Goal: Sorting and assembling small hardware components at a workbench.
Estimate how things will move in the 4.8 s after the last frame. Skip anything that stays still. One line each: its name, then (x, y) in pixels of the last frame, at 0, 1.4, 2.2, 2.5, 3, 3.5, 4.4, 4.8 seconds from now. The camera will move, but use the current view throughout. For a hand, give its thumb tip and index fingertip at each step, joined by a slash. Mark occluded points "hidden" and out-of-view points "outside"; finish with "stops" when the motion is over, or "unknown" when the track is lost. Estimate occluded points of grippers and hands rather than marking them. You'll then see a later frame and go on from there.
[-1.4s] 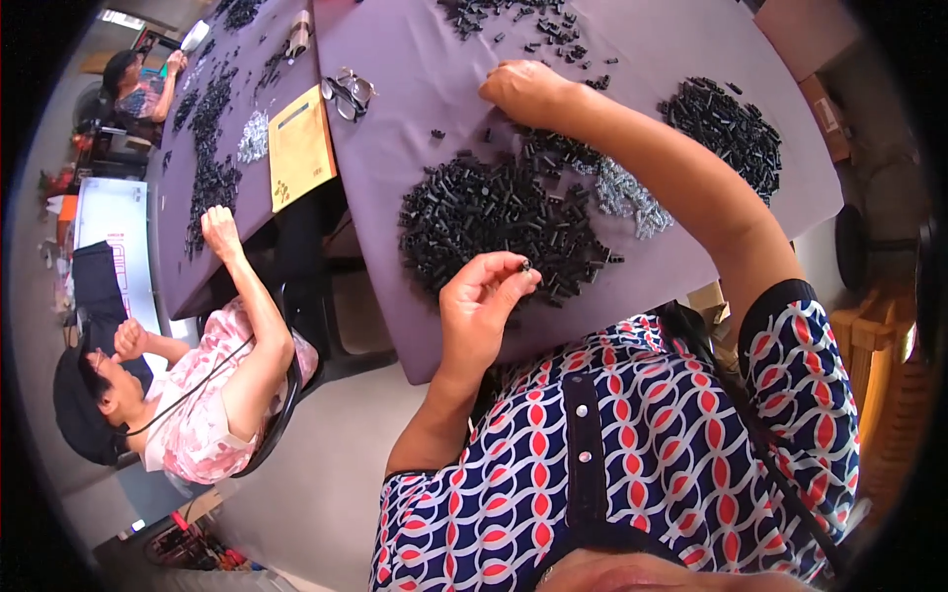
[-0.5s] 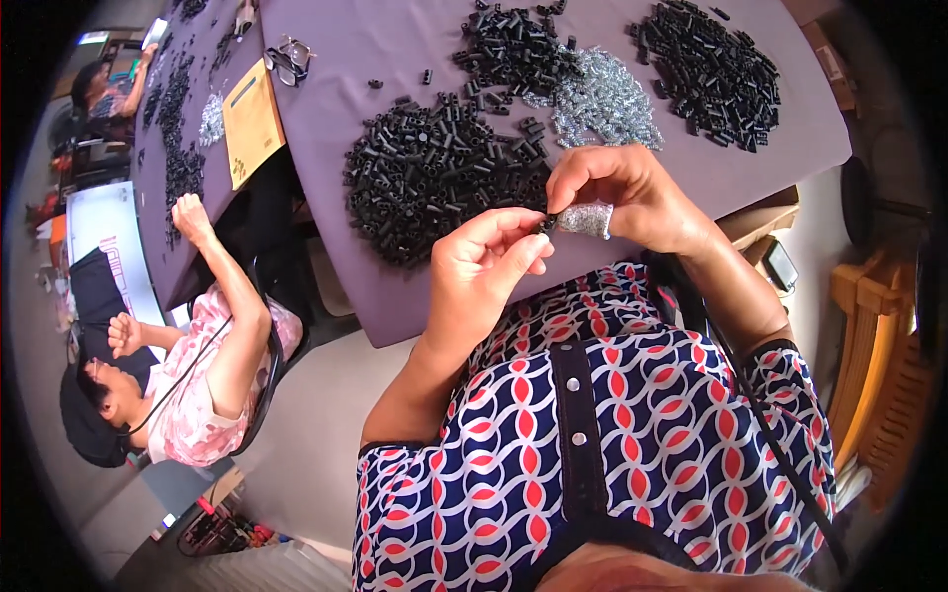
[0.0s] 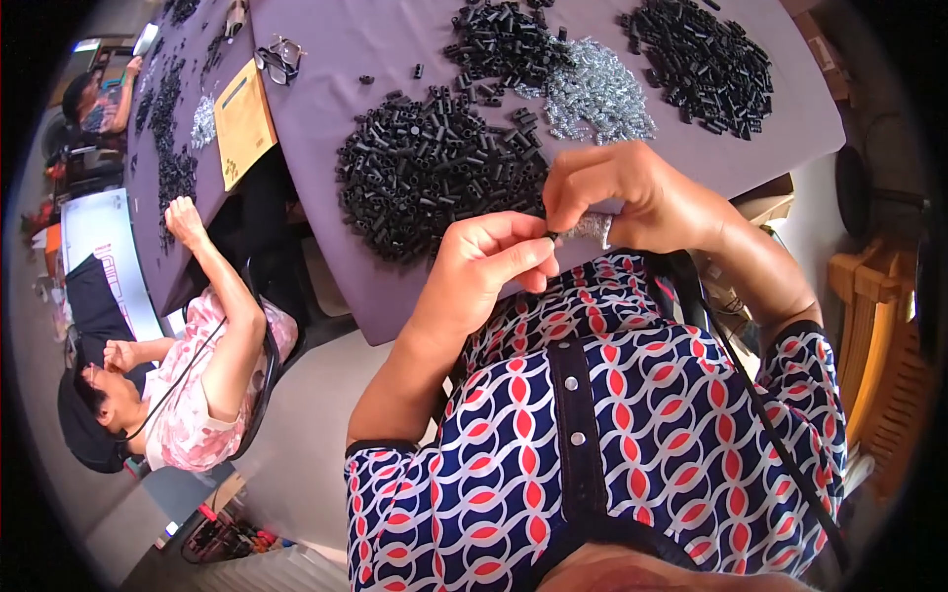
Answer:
pile of assembled black plastic parts: (702, 64) (702, 64) (702, 64) (702, 64) (702, 64) (702, 64) (728, 44) (732, 49)
small black plastic tube: (551, 235) (555, 225) (569, 231) (573, 233) (579, 253) (598, 232) hidden hidden
left hand: (540, 239)/(549, 234) (551, 240)/(551, 223) (561, 241)/(564, 238) (566, 247)/(567, 245) (570, 247)/(575, 255) (592, 219)/(594, 227) (673, 34)/(628, 6) (701, 43)/(660, 15)
right hand: (615, 232)/(571, 225) (575, 239)/(572, 217) (568, 254)/(567, 209) (572, 255)/(569, 212) (575, 269)/(571, 233) (598, 244)/(597, 210) (689, 109)/(690, 56) (688, 84)/(690, 50)

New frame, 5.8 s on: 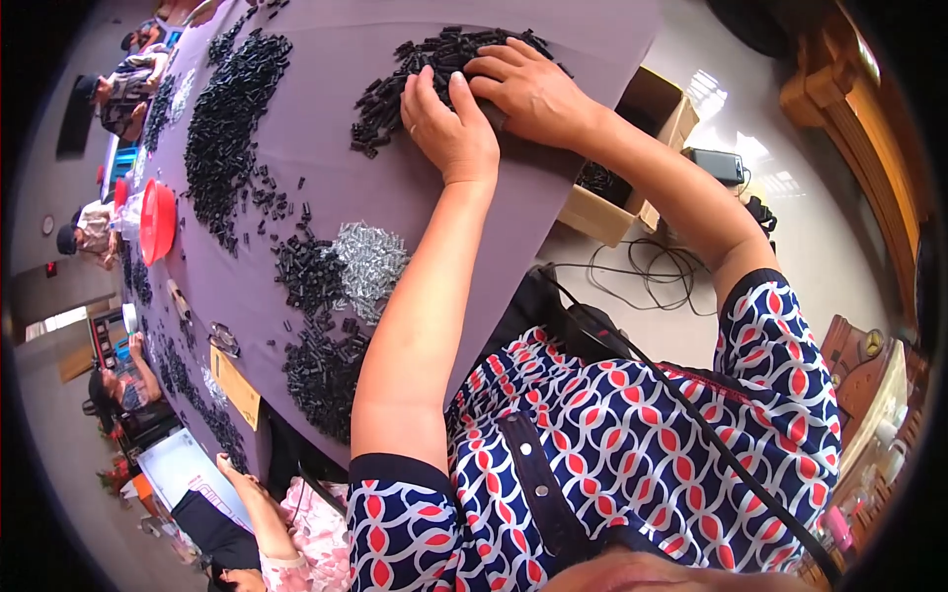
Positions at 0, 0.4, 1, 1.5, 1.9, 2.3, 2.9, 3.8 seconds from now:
pile of assembled black plastic parts: (447, 65) (474, 49) (494, 37) (486, 54) (490, 53) (523, 65) (546, 45) (543, 53)
left hand: (459, 77)/(426, 69) (502, 64)/(478, 52) (578, 55)/(554, 28) (383, 84)/(353, 87) (403, 77)/(369, 80) (479, 48)/(442, 43) (606, 74)/(543, 24) (395, 55)/(360, 57)
right hand: (494, 107)/(470, 85) (535, 97)/(516, 70) (617, 88)/(601, 47) (457, 27)/(444, 1) (439, 46)/(437, 28) (496, 41)/(492, 28) (571, 43)/(576, 32) (506, 27)/(503, 8)

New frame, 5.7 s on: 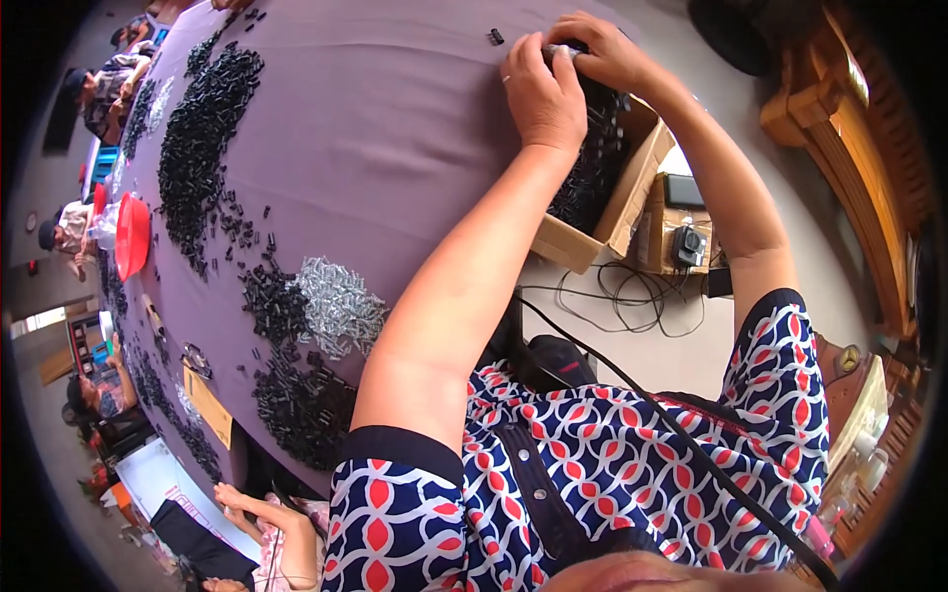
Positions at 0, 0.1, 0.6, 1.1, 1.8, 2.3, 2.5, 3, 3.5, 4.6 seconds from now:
pile of assembled black plastic parts: (584, 89) (599, 87) (584, 78) (588, 99) (584, 193) (584, 193) (584, 193) hidden hidden hidden
small black plastic tube: hidden hidden hidden hidden hidden hidden hidden hidden (382, 381) (364, 403)
left hand: (564, 51)/(538, 34) (586, 54)/(553, 37) (517, 18)/(480, 2) (574, 67)/(558, 50) (573, 93)/(556, 78) (303, 400)/(293, 374) (282, 429)/(275, 410) (357, 403)/(348, 397) (381, 387)/(371, 376) (359, 412)/(358, 393)
right hand: (566, 55)/(548, 39) (578, 57)/(565, 40) (597, 42)/(579, 16) (576, 76)/(563, 51) (627, 103)/(619, 84) (612, 95)/(587, 73) (623, 100)/(614, 80) (421, 346)/(391, 351) (436, 352)/(386, 352) (394, 398)/(370, 394)

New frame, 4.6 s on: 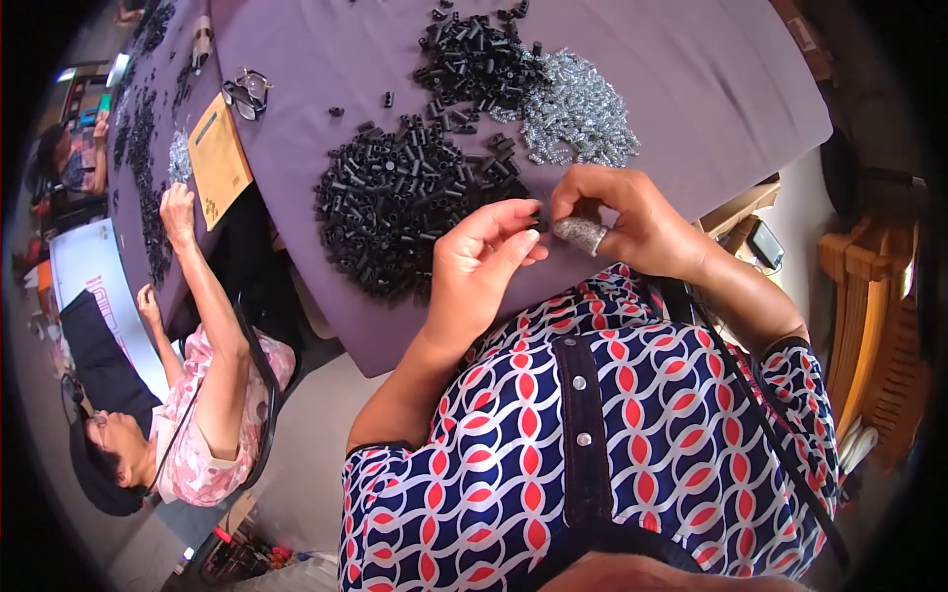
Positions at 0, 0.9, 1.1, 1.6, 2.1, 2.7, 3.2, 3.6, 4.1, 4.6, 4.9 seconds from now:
small black plastic tube: (538, 225) (530, 225) (536, 220) (563, 232) (553, 255) (536, 247) (479, 239) (451, 221) (498, 214) (547, 224) (533, 239)
small metal spring: (552, 223) (541, 222) (551, 213) (563, 231) hidden hidden (488, 231) (464, 212) hidden hidden hidden
small black plastic cap: hidden hidden hidden hidden hidden hidden hidden hidden (509, 204) (547, 220) (548, 231)
left hand: (526, 232)/(534, 210) (531, 230)/(535, 197) (523, 218)/(539, 199) (551, 241)/(553, 225) (540, 253)/(553, 240) (524, 246)/(540, 237) (474, 237)/(487, 228) (449, 225)/(465, 213) (485, 218)/(501, 206) (535, 231)/(541, 225) (542, 244)/(535, 228)
right hand: (582, 237)/(567, 217) (570, 232)/(549, 213) (567, 223)/(562, 209) (593, 243)/(571, 220) (580, 269)/(562, 242) (566, 261)/(547, 235) (506, 112)/(482, 101) (501, 121)/(478, 107) (529, 210)/(517, 197) (577, 225)/(561, 211) (579, 240)/(563, 227)

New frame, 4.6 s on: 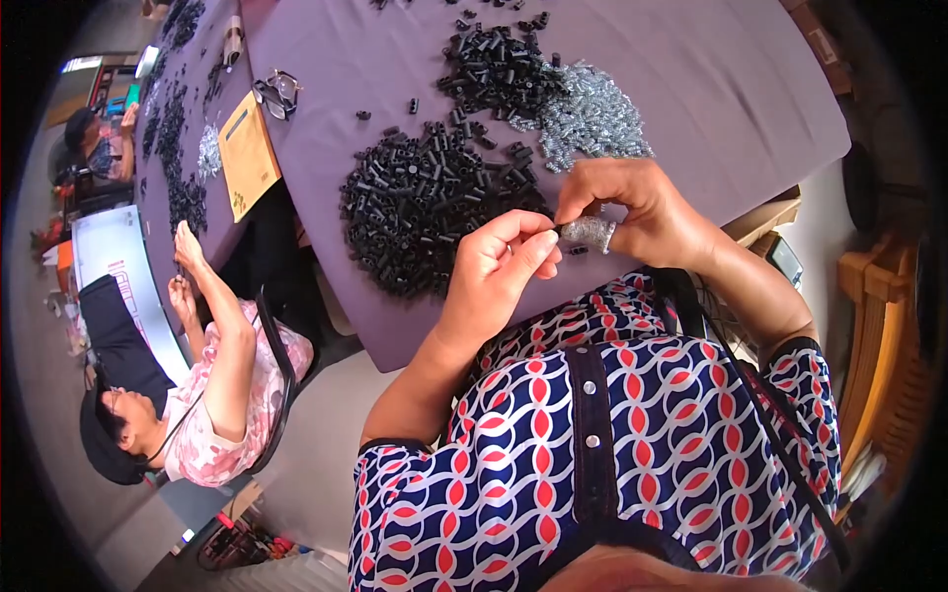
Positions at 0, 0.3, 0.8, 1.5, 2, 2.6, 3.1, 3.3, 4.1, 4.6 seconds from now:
small black plastic tube: (557, 231) (546, 245) (563, 253) (581, 223) hidden hidden (731, 117) stops
small black plastic tube: hidden hidden hidden hidden hidden (582, 249) (562, 236) (544, 233) (560, 221) (568, 228)
left hand: (548, 239)/(555, 233) (555, 251)/(549, 236) (557, 253)/(566, 253) (569, 234)/(572, 226) (568, 237)/(583, 234) (574, 255)/(576, 238) (559, 245)/(559, 231) (539, 240)/(546, 220) (547, 218)/(549, 211) (555, 227)/(554, 217)
right hand: (588, 234)/(573, 219) (590, 249)/(574, 235) (603, 260)/(576, 246) (590, 245)/(575, 204) (584, 261)/(578, 226) (737, 138)/(734, 86) (630, 219)/(604, 195) (619, 219)/(604, 202) (594, 238)/(585, 212) (594, 235)/(582, 218)

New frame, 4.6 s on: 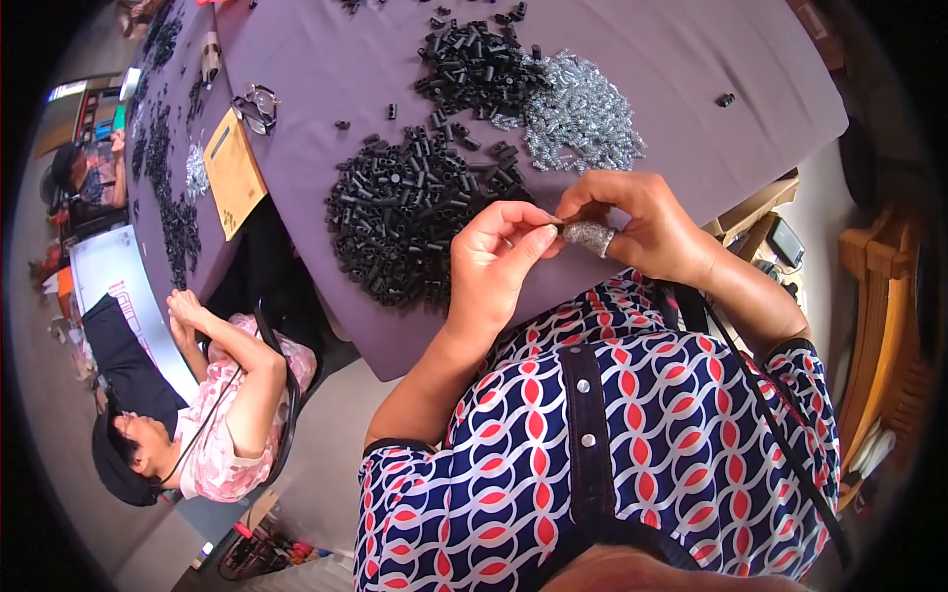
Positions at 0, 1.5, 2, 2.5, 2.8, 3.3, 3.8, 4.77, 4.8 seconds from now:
small black plastic tube: (558, 228) (482, 230) (519, 218) (546, 224) (541, 227) (553, 238) (560, 223) (646, 145) (656, 137)
small metal spring: (563, 223) (491, 221) (523, 212) hidden hidden hidden hidden hidden hidden
small black plastic cap: hidden hidden (546, 192) (551, 219) (550, 222) hidden hidden hidden hidden
left hand: (545, 227)/(543, 216) (473, 230)/(493, 229) (506, 217)/(523, 216) (540, 232)/(547, 221) (542, 232)/(537, 220) (544, 245)/(558, 241) (549, 232)/(553, 221) (499, 196)/(492, 176) (503, 193)/(496, 172)
right hand: (585, 234)/(572, 217) (558, 113)/(532, 107) (567, 193)/(548, 182) (579, 223)/(556, 212) (576, 223)/(558, 211) (612, 241)/(554, 222) (580, 232)/(542, 185) (639, 153)/(625, 95) (648, 145)/(639, 91)

